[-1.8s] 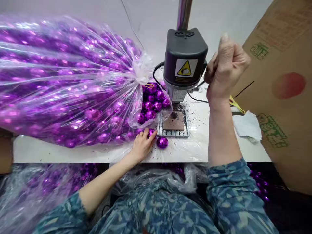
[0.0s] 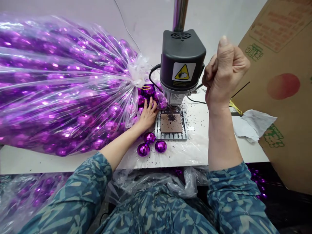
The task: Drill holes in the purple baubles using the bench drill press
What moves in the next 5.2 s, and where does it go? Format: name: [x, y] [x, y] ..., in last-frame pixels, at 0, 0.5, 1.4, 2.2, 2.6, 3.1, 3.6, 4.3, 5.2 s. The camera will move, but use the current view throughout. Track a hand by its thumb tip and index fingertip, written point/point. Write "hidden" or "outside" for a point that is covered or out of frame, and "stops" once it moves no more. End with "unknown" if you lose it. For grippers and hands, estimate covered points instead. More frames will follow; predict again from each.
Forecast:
purple faceted bauble: hidden hidden hidden hidden hidden hidden [169, 117] [204, 118] [204, 118]
purple faceted bauble: [150, 138] [150, 138] hidden [154, 148] [149, 148] hidden hidden hidden hidden
left hand: [154, 114]/[159, 110] [155, 112]/[157, 111] [158, 148]/[174, 147] [151, 159]/[162, 162] [142, 156]/[154, 153] [143, 105]/[145, 93] [156, 101]/[162, 95] [157, 126]/[162, 124] [165, 152]/[169, 149]
right hand: [242, 32]/[218, 71] [252, 25]/[216, 72] [239, 39]/[220, 67] [229, 43]/[219, 65] [228, 40]/[219, 66] [239, 35]/[218, 67] [242, 38]/[218, 68] [250, 31]/[219, 69] [254, 34]/[216, 69]

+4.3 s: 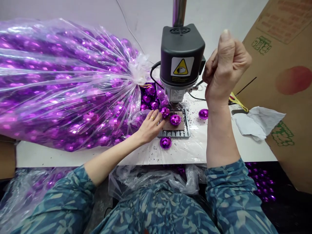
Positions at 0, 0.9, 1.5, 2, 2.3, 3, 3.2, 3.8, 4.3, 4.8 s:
drill press lever with red knob: [209, 74] [213, 73] [213, 60] stops
purple faceted bauble: [203, 114] [203, 114] [203, 114] [214, 110] [211, 117] [157, 152] [153, 148] [169, 146] [175, 139] [165, 121]
purple faceted bauble: [175, 120] hidden hidden [216, 124] [213, 128] [187, 136] [179, 139] [152, 148] [151, 150] [151, 150]
purple faceted bauble: [165, 112] [169, 113] [169, 113] [171, 111] [164, 115] [150, 132] stops
purple faceted bauble: [165, 142] [166, 143] [160, 133] hidden hidden hidden hidden [141, 143] [144, 144] [144, 144]
left hand: [158, 124]/[164, 123] [166, 150]/[170, 147] [161, 134]/[164, 132] [172, 115]/[169, 106] [165, 120]/[162, 110] [151, 144]/[151, 130] [145, 147]/[150, 136] [158, 156]/[161, 145] [184, 152]/[180, 133] [171, 125]/[168, 114]
right hand: [246, 23]/[219, 64] [250, 26]/[216, 65] [229, 78]/[223, 83] [208, 108]/[213, 104] [208, 114]/[213, 111] [157, 159]/[151, 150] [156, 156]/[149, 149] [170, 153]/[167, 144] [175, 146]/[180, 134] [191, 119]/[193, 114]

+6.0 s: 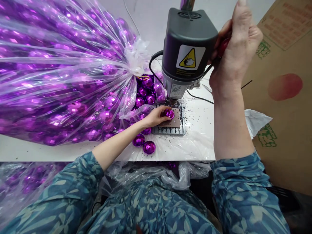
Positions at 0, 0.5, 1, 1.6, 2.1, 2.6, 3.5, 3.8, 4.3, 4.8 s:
drill press lever with red knob: [220, 55] [214, 65] [208, 86] [205, 93] [201, 99] [211, 77] [208, 79] [210, 79] [213, 77] [215, 78]
purple faceted bauble: [169, 114] [170, 114] [170, 114] [170, 114] [170, 115] [163, 119] [162, 168] hidden hidden hidden
purple faceted bauble: [149, 148] [149, 148] [149, 148] [149, 148] [149, 148] [149, 148] [149, 148] [149, 148] [163, 129] [162, 112]
left hand: [170, 118]/[171, 109] [172, 119]/[171, 109] [172, 119]/[171, 109] [172, 119]/[171, 110] [172, 119]/[171, 110] [166, 124]/[162, 115] [166, 169]/[166, 164] [153, 168]/[165, 159] [164, 136]/[166, 123] [163, 115]/[160, 107]
right hand: outside/[221, 38] outside/[225, 47] [244, 42]/[206, 69] [224, 87]/[213, 112] [211, 104]/[203, 117] [249, 22]/[225, 66] [238, 32]/[231, 60] [247, 12]/[222, 61] [248, 33]/[219, 67] [247, 33]/[216, 68]

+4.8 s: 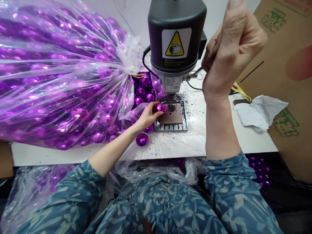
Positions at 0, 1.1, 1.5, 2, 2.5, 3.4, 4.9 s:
drill press lever with red knob: [209, 62] [208, 55] [208, 55] [208, 55] [208, 54] [202, 79] [209, 57]
purple faceted bauble: [161, 109] [169, 107] [170, 107] [170, 108] [171, 110] [171, 110] [162, 112]
left hand: [164, 112]/[161, 104] [170, 114]/[170, 102] [170, 113]/[171, 102] [172, 116]/[171, 104] [173, 118]/[171, 105] [173, 119]/[171, 106] [165, 119]/[162, 109]
right hand: outside/[210, 51] outside/[227, 27] outside/[224, 29] outside/[222, 31] outside/[220, 34] [230, 56]/[210, 96] outside/[222, 33]

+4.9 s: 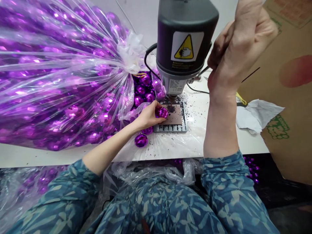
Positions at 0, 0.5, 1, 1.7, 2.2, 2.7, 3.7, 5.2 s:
drill press lever with red knob: [214, 61] [213, 63] [214, 61] [215, 61] [217, 63] [217, 62] [206, 90] [213, 64]
purple faceted bauble: [162, 113] [172, 165] hidden hidden hidden hidden hidden hidden
purple faceted bauble: [147, 130] [147, 130] [148, 125] [163, 111] [169, 110] [171, 112] [171, 111] [173, 165]
left hand: [165, 120]/[162, 109] [165, 175]/[178, 172] [148, 130]/[153, 123] [163, 109]/[160, 105] [170, 112]/[167, 103] [174, 118]/[169, 108] [175, 118]/[169, 107] [165, 173]/[177, 170]
right hand: outside/[230, 39] outside/[238, 33] outside/[232, 43] outside/[228, 44] outside/[231, 41] outside/[230, 43] [221, 88]/[211, 107] [253, 6]/[238, 38]

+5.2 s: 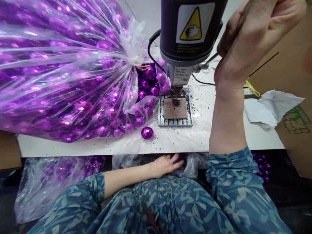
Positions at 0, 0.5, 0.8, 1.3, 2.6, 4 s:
drill press lever with red knob: [224, 48] [225, 46] [227, 44] [233, 43] [226, 59] [228, 49]
purple faceted bauble: [147, 133] [151, 131] [161, 116] [166, 104] [176, 105] [173, 108]
left hand: [170, 167]/[182, 164] [151, 136]/[156, 128] [158, 114]/[161, 110] [170, 106]/[165, 100] [180, 110]/[173, 101] [177, 112]/[170, 104]
right hand: outside/[256, 11] outside/[256, 13] outside/[247, 20] unknown

